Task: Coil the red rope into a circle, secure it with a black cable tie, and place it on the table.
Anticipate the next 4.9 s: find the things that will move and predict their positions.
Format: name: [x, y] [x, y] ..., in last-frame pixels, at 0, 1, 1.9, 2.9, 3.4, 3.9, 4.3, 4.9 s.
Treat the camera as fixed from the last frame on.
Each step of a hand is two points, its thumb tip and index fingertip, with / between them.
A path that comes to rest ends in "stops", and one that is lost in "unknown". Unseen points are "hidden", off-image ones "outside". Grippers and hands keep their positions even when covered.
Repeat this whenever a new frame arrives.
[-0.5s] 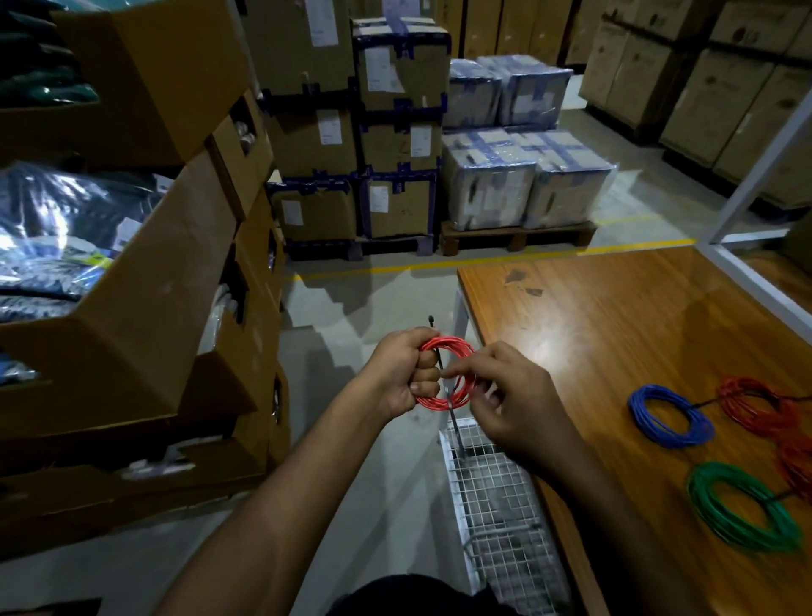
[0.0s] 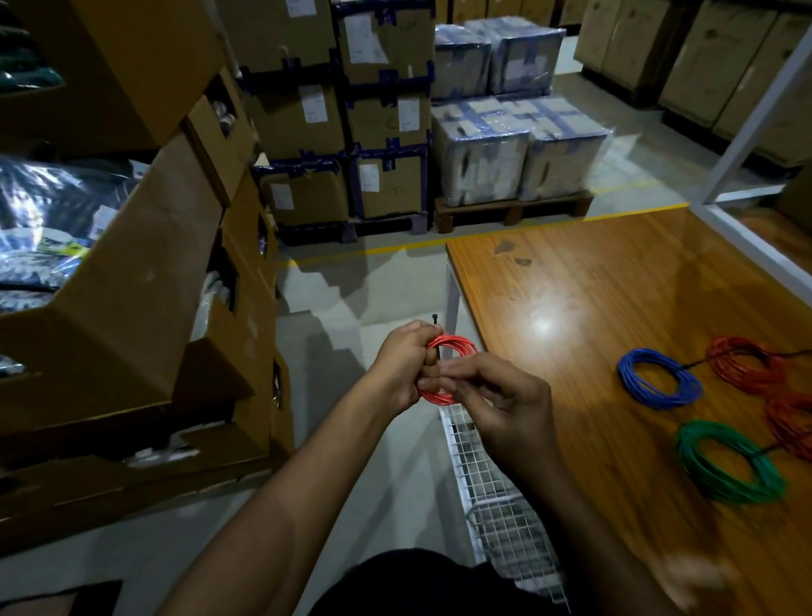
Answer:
red rope coil: [448, 370] [451, 405] [449, 403] [452, 388] [451, 387] [432, 380] [404, 373] [429, 402]
black cable tie: [438, 356] [454, 359] [442, 355] [454, 302] [459, 293] [421, 284] [380, 282] [457, 308]
left hand: [436, 331]/[431, 341] [447, 350]/[445, 367] [443, 349]/[444, 364] [433, 341]/[426, 355] [429, 345]/[426, 361] [411, 345]/[408, 355] [389, 336]/[378, 348] [437, 355]/[422, 371]
right hand: [448, 379]/[443, 372] [464, 353]/[467, 355] [458, 309]/[451, 345] [448, 302]/[448, 314] [456, 282]/[454, 292] [416, 275]/[416, 287] [373, 280]/[375, 292] [447, 379]/[445, 365]

